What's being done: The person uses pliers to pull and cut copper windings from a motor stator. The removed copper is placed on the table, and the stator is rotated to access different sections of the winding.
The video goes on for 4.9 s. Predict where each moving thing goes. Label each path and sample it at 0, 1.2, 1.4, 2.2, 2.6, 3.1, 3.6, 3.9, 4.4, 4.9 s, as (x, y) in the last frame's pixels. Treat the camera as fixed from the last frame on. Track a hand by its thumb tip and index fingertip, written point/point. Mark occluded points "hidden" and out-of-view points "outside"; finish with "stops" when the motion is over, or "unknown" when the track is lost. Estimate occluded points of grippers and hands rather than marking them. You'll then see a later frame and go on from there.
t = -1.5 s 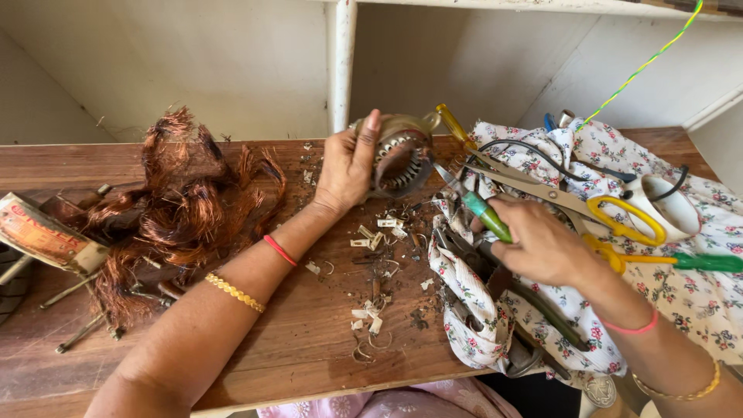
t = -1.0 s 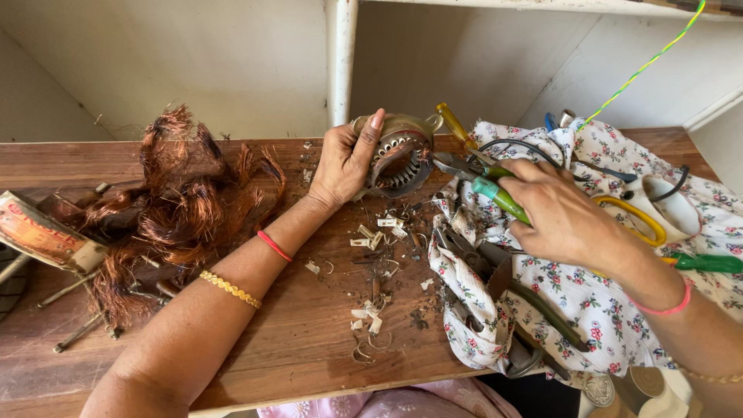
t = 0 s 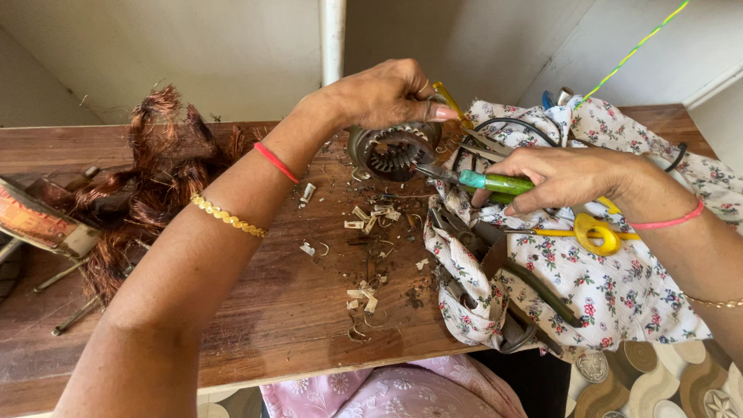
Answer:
green-handled cutting pliers: (474, 182) (467, 182) (468, 184) (475, 203) (469, 188) (492, 186) (492, 176) (485, 176) (483, 187) (475, 185)
left hand: (450, 121)/(402, 119) (420, 137)/(392, 134) (430, 135)/(414, 127) (437, 140)/(440, 128) (426, 116)/(428, 110) (450, 121)/(455, 110) (447, 126)/(450, 114) (441, 120)/(441, 116) (451, 131)/(449, 113) (441, 127)/(433, 113)
right hand: (507, 219)/(479, 204) (483, 223)/(490, 211) (484, 222)/(482, 182) (487, 231)/(484, 206) (501, 207)/(497, 178) (517, 226)/(498, 213) (516, 220)/(496, 206) (518, 216)/(516, 201) (514, 220)/(513, 207) (501, 209)/(501, 183)

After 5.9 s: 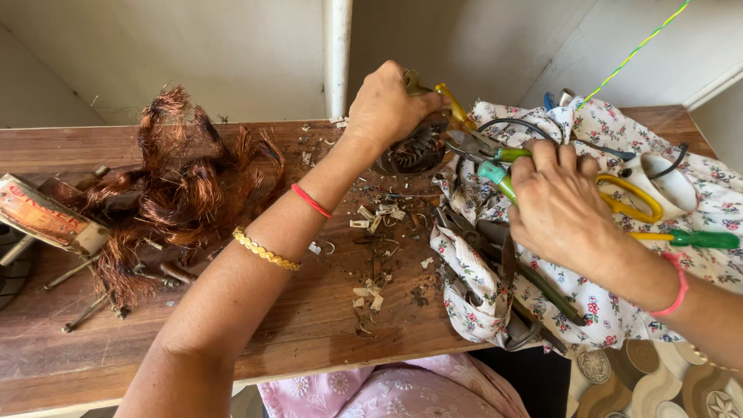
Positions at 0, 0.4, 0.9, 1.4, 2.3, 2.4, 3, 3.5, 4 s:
round metal motor stator: (416, 137) (412, 133) (414, 135) (412, 139) (395, 141) (399, 140) (414, 139) (413, 144) (398, 148)
green-handled cutting pliers: (492, 164) (473, 163) (471, 165) (471, 165) (496, 181) (497, 180) (473, 171) (472, 178) (479, 175)
left hand: (445, 100)/(407, 85) (437, 89)/(405, 78) (436, 90)/(405, 79) (433, 96)/(402, 91) (430, 100)/(426, 85) (433, 102)/(424, 88) (438, 93)/(405, 96) (436, 99)/(406, 104) (432, 123)/(429, 117)
right hand: (521, 208)/(529, 176) (495, 199)/(512, 170) (492, 190)/(510, 170) (507, 201)/(501, 167) (526, 214)/(525, 193) (526, 214)/(526, 184) (498, 223)/(513, 181) (512, 218)/(511, 193) (507, 198)/(500, 184)

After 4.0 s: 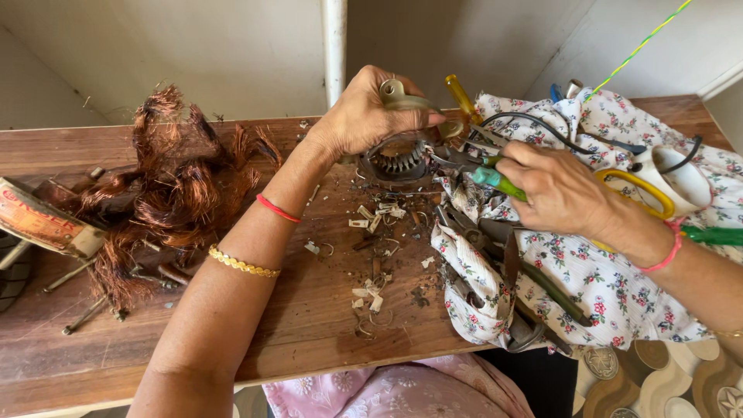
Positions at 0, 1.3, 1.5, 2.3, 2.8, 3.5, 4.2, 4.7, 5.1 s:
round metal motor stator: (402, 145) (406, 135) (409, 136) (426, 140) (414, 144) (404, 150) (405, 143) (415, 150) (416, 153)
green-handled cutting pliers: (485, 171) (499, 164) (504, 167) (499, 163) (507, 156) (494, 169) (507, 164) (522, 155) (516, 159)
left hand: (435, 119)/(433, 113) (436, 111)/(413, 78) (445, 112)/(426, 84) (449, 114)/(428, 91) (454, 118)/(445, 94) (433, 140)/(435, 123) (441, 123)/(435, 114) (454, 135)/(453, 112) (457, 141)/(454, 112)
right hand: (514, 194)/(507, 179) (530, 193)/(516, 159) (537, 209)/(534, 167) (540, 218)/(542, 174) (573, 183)/(554, 135) (528, 177)/(506, 142) (563, 185)/(539, 164) (583, 183)/(568, 164) (565, 186)/(542, 163)

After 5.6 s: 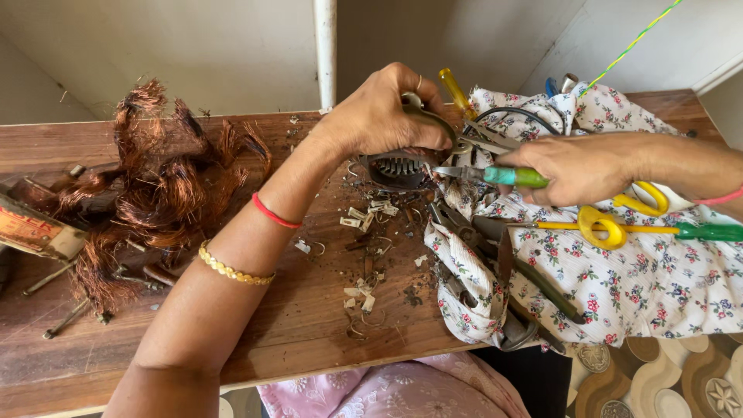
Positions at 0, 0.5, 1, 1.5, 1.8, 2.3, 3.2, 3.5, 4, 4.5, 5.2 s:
round metal motor stator: (406, 152) (387, 140) (386, 133) (401, 136) (408, 137) (411, 140) (395, 145) (388, 142) (390, 135) (381, 133) (389, 134)
green-handled cutting pliers: (498, 175) (475, 168) (472, 162) (507, 156) (509, 149) (503, 151) (483, 178) (477, 177) (473, 173) (459, 169) (495, 167)
left hand: (445, 143)/(446, 122) (414, 127)/(408, 112) (414, 113)/(412, 100) (438, 122)/(426, 113) (449, 122)/(441, 105) (447, 129)/(436, 109) (421, 140)/(418, 124) (419, 133)/(417, 118) (414, 124)/(414, 109) (392, 116)/(397, 101) (418, 124)/(419, 109)
right hand: (522, 206)/(510, 185) (514, 177)/(498, 153) (500, 168)/(485, 135) (584, 180)/(537, 154) (571, 181)/(539, 153) (552, 171)/(530, 161) (498, 205)/(496, 200) (485, 221)/(475, 200) (488, 201)/(482, 179) (478, 177)/(473, 154) (538, 203)/(506, 191)

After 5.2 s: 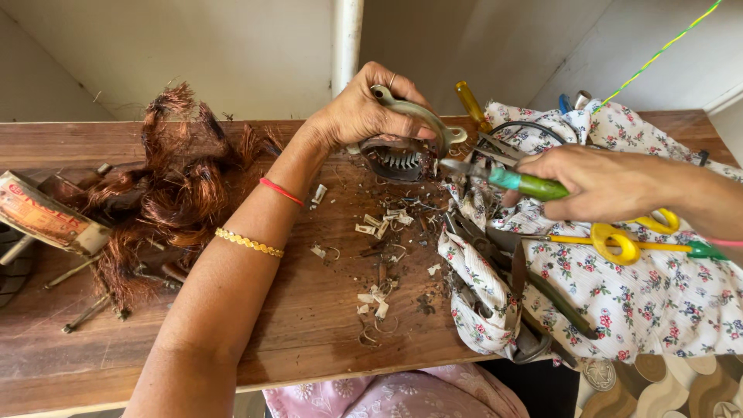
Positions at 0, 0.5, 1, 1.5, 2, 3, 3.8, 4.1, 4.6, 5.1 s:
round metal motor stator: (399, 143) (401, 145) (406, 148) (400, 145) (395, 145) (390, 130) (400, 125) stops
green-handled cutting pliers: (503, 179) (497, 171) (500, 174) (485, 182) (474, 174) (530, 199) (570, 168) (626, 134) (464, 198) (437, 173)
small bundle of copper winding: hidden hidden hidden hidden hidden (461, 169) (488, 155) (495, 154) (495, 154) hidden
left hand: (428, 134)/(430, 119) (434, 132)/(431, 126) (440, 145)/(440, 132) (428, 140)/(429, 127) (411, 130)/(415, 117) (405, 98)/(398, 96) (401, 91)/(403, 90) (400, 90)/(408, 89) (404, 92)/(410, 92) (386, 89)/(403, 89)
right hand: (545, 217)/(513, 203) (537, 208)/(502, 200) (538, 215)/(525, 211) (497, 216)/(489, 204) (471, 191)/(489, 161) (549, 232)/(537, 187) (623, 202)/(610, 168) (657, 173)/(652, 138) (489, 236)/(505, 190) (417, 188)/(436, 162)

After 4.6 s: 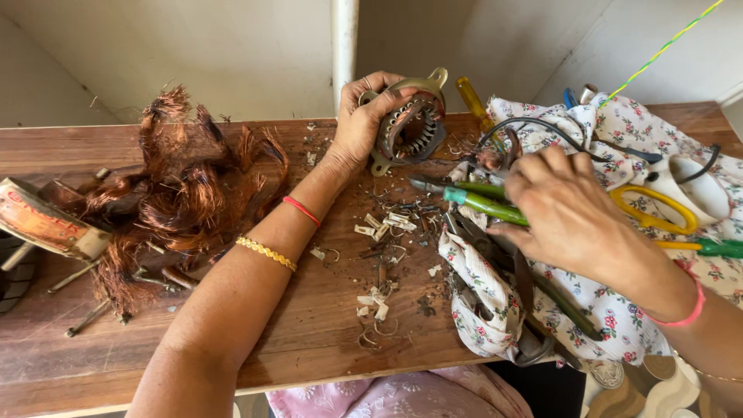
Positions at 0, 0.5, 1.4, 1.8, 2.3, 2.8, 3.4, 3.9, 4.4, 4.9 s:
round metal motor stator: (407, 123) (405, 122) (404, 128) (398, 126) (396, 126) (390, 124) (393, 122) (393, 124) (376, 125) (378, 125)
green-handled cutting pliers: (467, 196) (438, 172) hidden hidden hidden (486, 191) stops
small bundle of copper winding: (497, 152) hidden hidden hidden hidden hidden hidden hidden (466, 192) (467, 195)
left hand: (406, 89)/(412, 88) (388, 87)/(405, 86) (433, 107)/(390, 90) (426, 100)/(391, 87) (421, 98)/(381, 81) (412, 92)/(369, 85) (406, 92)/(372, 77) (405, 93)/(372, 76) (386, 131)/(378, 89) (397, 109)/(384, 92)
right hand: (494, 233)/(511, 186) (421, 185)/(440, 159) (406, 187)/(444, 150) (411, 200)/(446, 163) (419, 179)/(440, 183) (440, 197)/(440, 193) (423, 166)/(437, 149) (414, 220)/(424, 201) (473, 198)/(467, 176) (485, 230)/(466, 175)

